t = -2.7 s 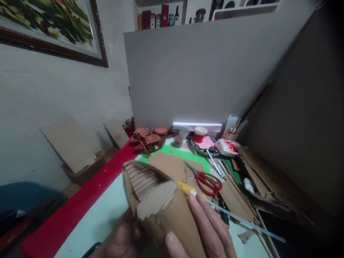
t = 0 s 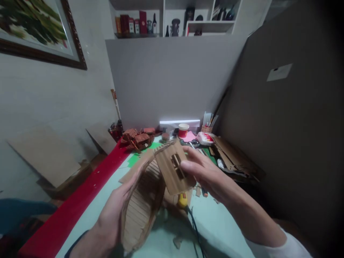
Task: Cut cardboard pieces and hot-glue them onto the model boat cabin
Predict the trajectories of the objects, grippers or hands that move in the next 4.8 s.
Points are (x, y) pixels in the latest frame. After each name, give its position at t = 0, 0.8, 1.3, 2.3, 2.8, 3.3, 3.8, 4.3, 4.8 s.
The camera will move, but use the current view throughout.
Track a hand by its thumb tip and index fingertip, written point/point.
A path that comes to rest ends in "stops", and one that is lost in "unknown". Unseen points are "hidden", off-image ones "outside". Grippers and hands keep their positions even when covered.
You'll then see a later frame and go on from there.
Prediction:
cardboard boat hull: hidden (148, 193) (139, 185) (141, 197) (146, 204) (148, 198) stops
cardboard boat cabin with curved roof: (175, 167) (150, 179) (146, 182) (135, 180) (143, 186) (145, 191) (146, 191) (145, 190) (135, 177)
yellow hot glue gun with glue stick: (183, 199) (183, 199) (183, 199) (183, 199) (183, 199) (183, 199) (183, 199) (174, 171) (172, 173)
right hand: (179, 162)/(172, 154) (149, 175)/(153, 152) (139, 186)/(148, 153) (142, 214)/(153, 183) (140, 223)/(153, 190) (171, 202)/(163, 193) (183, 184)/(187, 193) (179, 191)/(185, 191) (180, 189)/(183, 181)

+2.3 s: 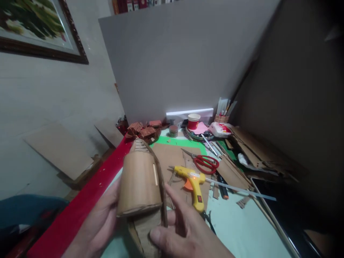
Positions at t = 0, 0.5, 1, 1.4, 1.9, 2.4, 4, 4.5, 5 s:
cardboard boat hull: (146, 208) (156, 212) (156, 203) stops
cardboard boat cabin with curved roof: (140, 183) (149, 191) (152, 195) (153, 195) (152, 195) (138, 181) (142, 190) (146, 195) (150, 199)
yellow hot glue gun with glue stick: (193, 181) (193, 181) (193, 181) (193, 181) (192, 180) (192, 178) hidden hidden (210, 178)
left hand: (129, 179)/(134, 162) (154, 207)/(153, 162) (159, 213)/(162, 168) (160, 215)/(163, 169) (160, 215)/(162, 169) (128, 172)/(135, 147) (116, 172)/(136, 178) unknown
right hand: (148, 234)/(162, 185) (148, 233)/(162, 191) (185, 211)/(174, 198) (198, 187)/(202, 197) (192, 194)/(199, 193) (193, 191)/(196, 182) unknown

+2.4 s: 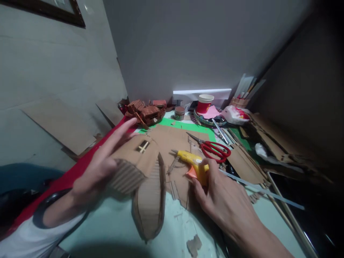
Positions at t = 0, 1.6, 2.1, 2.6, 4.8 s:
cardboard boat cabin with curved roof: (132, 162) (138, 173) (142, 178) (147, 183) (143, 180)
yellow hot glue gun with glue stick: (197, 165) hidden hidden (232, 168) hidden
left hand: (115, 149)/(131, 122) (107, 150)/(130, 159) unknown

